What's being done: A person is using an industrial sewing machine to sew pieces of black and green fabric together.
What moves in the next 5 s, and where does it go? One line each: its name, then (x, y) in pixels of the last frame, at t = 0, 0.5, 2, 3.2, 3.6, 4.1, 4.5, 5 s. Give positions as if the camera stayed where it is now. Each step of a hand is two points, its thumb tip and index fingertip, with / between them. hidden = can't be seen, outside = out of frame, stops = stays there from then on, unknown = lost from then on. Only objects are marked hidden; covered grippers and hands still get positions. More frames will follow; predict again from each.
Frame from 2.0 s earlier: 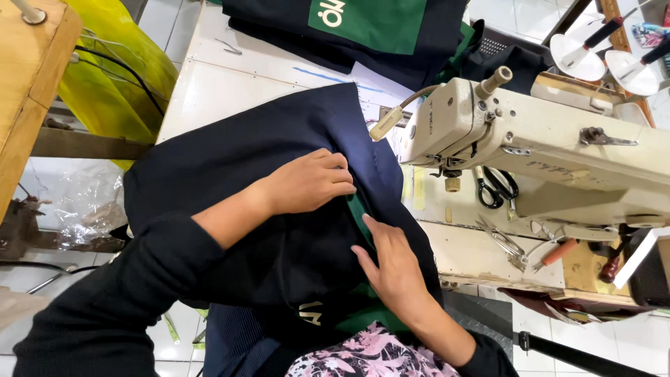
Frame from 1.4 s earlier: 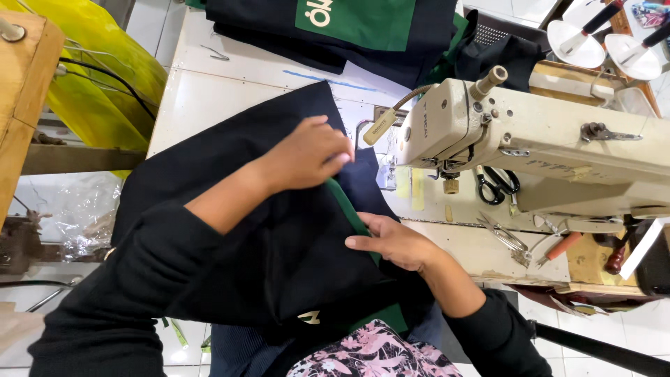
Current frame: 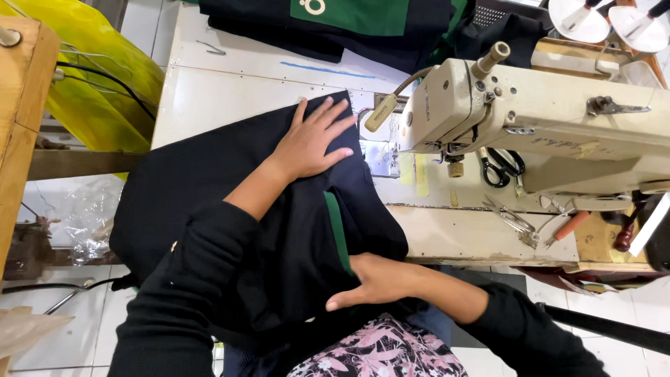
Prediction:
black fabric panel with green pocket trim: (267, 220) (270, 213) (261, 193) (257, 196) (263, 202) (269, 205) (278, 201) (272, 208)
left hand: (350, 153)/(356, 115) (330, 104)/(317, 96) (334, 232)/(339, 225) (357, 231)/(350, 231) (350, 226)/(356, 217) (358, 248)/(351, 239) (329, 257)/(345, 221) (325, 215)/(361, 206)
right hand: (334, 307)/(324, 276) (387, 252)/(397, 206) (371, 220)/(369, 202) (358, 205)/(359, 204) (371, 263)/(363, 220) (390, 216)/(394, 183) (397, 211)/(401, 172) (386, 209)/(378, 164)

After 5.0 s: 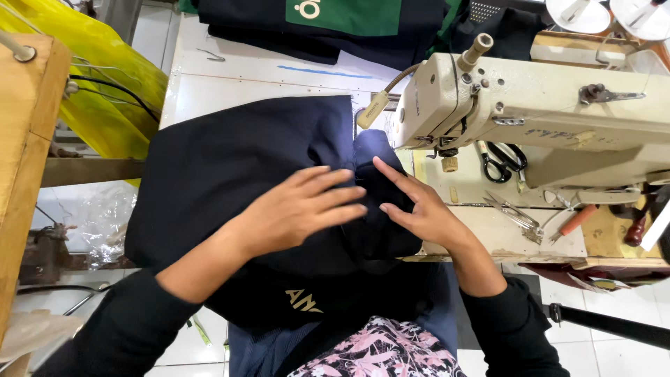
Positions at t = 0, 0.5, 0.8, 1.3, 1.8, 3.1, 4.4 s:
black fabric panel with green pocket trim: (272, 209) (279, 222) (280, 221) (272, 219) (256, 237) (345, 333) (352, 304)
left hand: (325, 215)/(359, 205) (322, 191)/(327, 189) (327, 184)/(328, 184) (287, 169)/(311, 163) (262, 150)/(271, 164) (290, 286)/(294, 259) (307, 235)/(309, 238)
right hand: (386, 208)/(376, 164) (390, 202)/(383, 161) (373, 252)/(382, 215) (342, 267)/(351, 219) (350, 262)/(350, 253) (412, 287)/(411, 274) (422, 228)/(424, 217)

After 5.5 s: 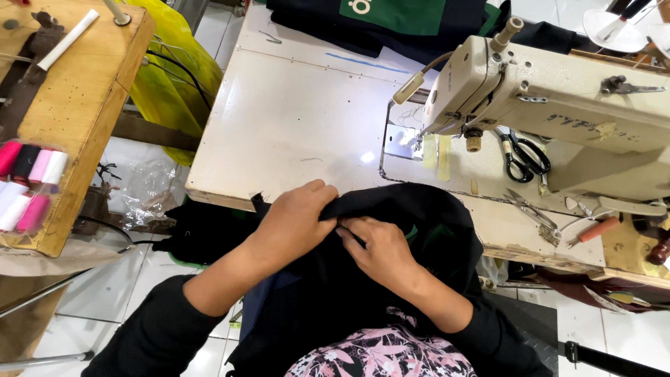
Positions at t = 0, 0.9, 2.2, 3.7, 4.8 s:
black fabric panel with green pocket trim: (366, 278) (370, 251) (377, 248) (377, 255) (376, 285)
left hand: (332, 223)/(335, 206) (319, 196)/(333, 167) (408, 226)/(396, 214) (407, 230)/(430, 221) (336, 272)/(358, 281)
right hand: (341, 230)/(339, 223) (419, 205)/(419, 187) (433, 219)/(431, 216) (436, 229)/(441, 206) (449, 325)/(453, 260)

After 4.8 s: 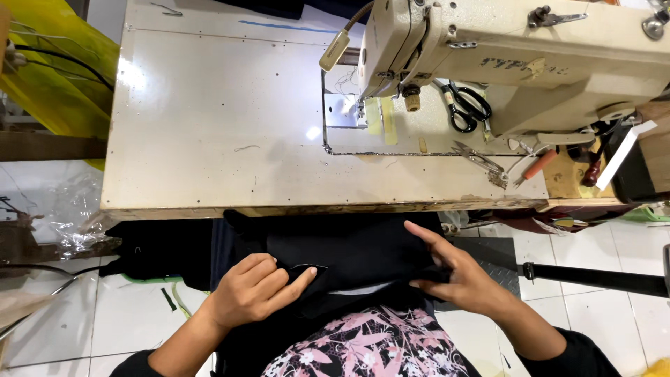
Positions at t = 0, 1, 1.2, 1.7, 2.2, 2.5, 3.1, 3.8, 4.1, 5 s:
black fabric panel with green pocket trim: (335, 267) (323, 289) (323, 284) (334, 260) (334, 254) (335, 255) (327, 266) (278, 218) (274, 194) (270, 165)
left hand: (288, 266)/(313, 270) (310, 269)/(313, 256) (311, 248)/(311, 242) (304, 191)/(297, 201) (307, 196)/(290, 197) (298, 197)/(293, 204) (263, 218)/(266, 204) (244, 142)/(243, 126) (253, 139)/(252, 122) (275, 182)/(255, 136)
right hand: (413, 287)/(408, 223) (414, 270)/(394, 254) (411, 261)/(397, 245) (410, 202)/(404, 197) (388, 210)/(390, 190) (405, 205)/(405, 192) (394, 222)/(391, 214) (337, 148)/(346, 135) (289, 152)/(277, 120) (285, 178)/(270, 126)

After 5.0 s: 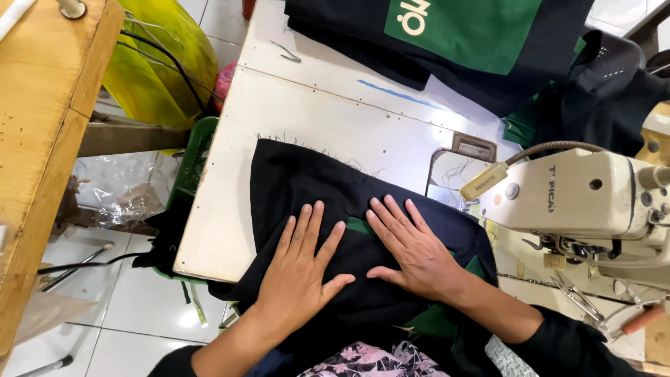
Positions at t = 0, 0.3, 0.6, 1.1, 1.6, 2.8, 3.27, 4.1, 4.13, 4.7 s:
black fabric panel with green pocket trim: (356, 257) (358, 261) (363, 262) (365, 261) (359, 259) (369, 279) (363, 273) (359, 266) stops
left hand: (357, 276)/(350, 224) (354, 273)/(355, 238) (353, 273)/(359, 241) (373, 274)/(356, 227) (306, 207)/(258, 160) (343, 206)/(336, 200) (318, 195)/(305, 173) (353, 247)/(335, 218) (353, 247)/(336, 217) (341, 230)/(323, 193)
right hand: (366, 272)/(366, 213) (358, 199)/(363, 164) (340, 191)/(352, 183) (354, 182)/(357, 173) (375, 198)/(381, 190) (365, 238)/(347, 216) (368, 229)/(357, 215) (351, 192)/(361, 183) (351, 191)/(361, 183) (367, 187)/(373, 159)

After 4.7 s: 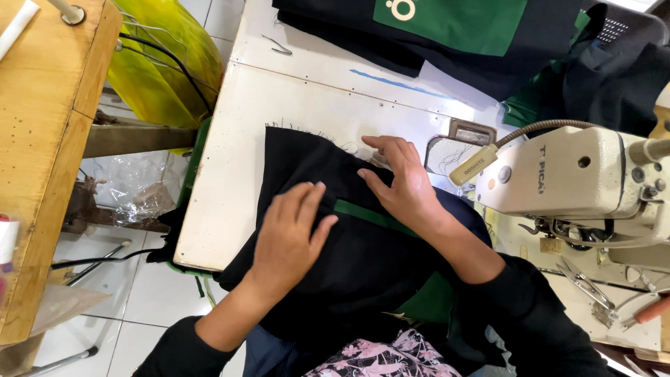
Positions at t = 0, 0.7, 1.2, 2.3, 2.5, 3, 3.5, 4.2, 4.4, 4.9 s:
black fabric panel with green pocket trim: (356, 251) (363, 269) (379, 285) (387, 296) (386, 294) (384, 283) (364, 264) (354, 253) stops
left hand: (334, 216)/(314, 180) (341, 216)/(336, 194) (361, 220)/(344, 216) (367, 219)/(353, 217) (365, 216)/(353, 216) (359, 213)/(332, 191) (320, 190)/(314, 159) (400, 248)/(404, 227) (405, 235)/(402, 221) (404, 223)/(398, 222)
right hand: (361, 173)/(365, 145) (362, 206)/(368, 185) (371, 221)/(378, 188) (399, 226)/(389, 182) (393, 226)/(387, 185) (394, 225)/(389, 180) (444, 261)/(423, 238) (438, 245)/(424, 230) (441, 245)/(427, 235) (438, 250)/(425, 239)

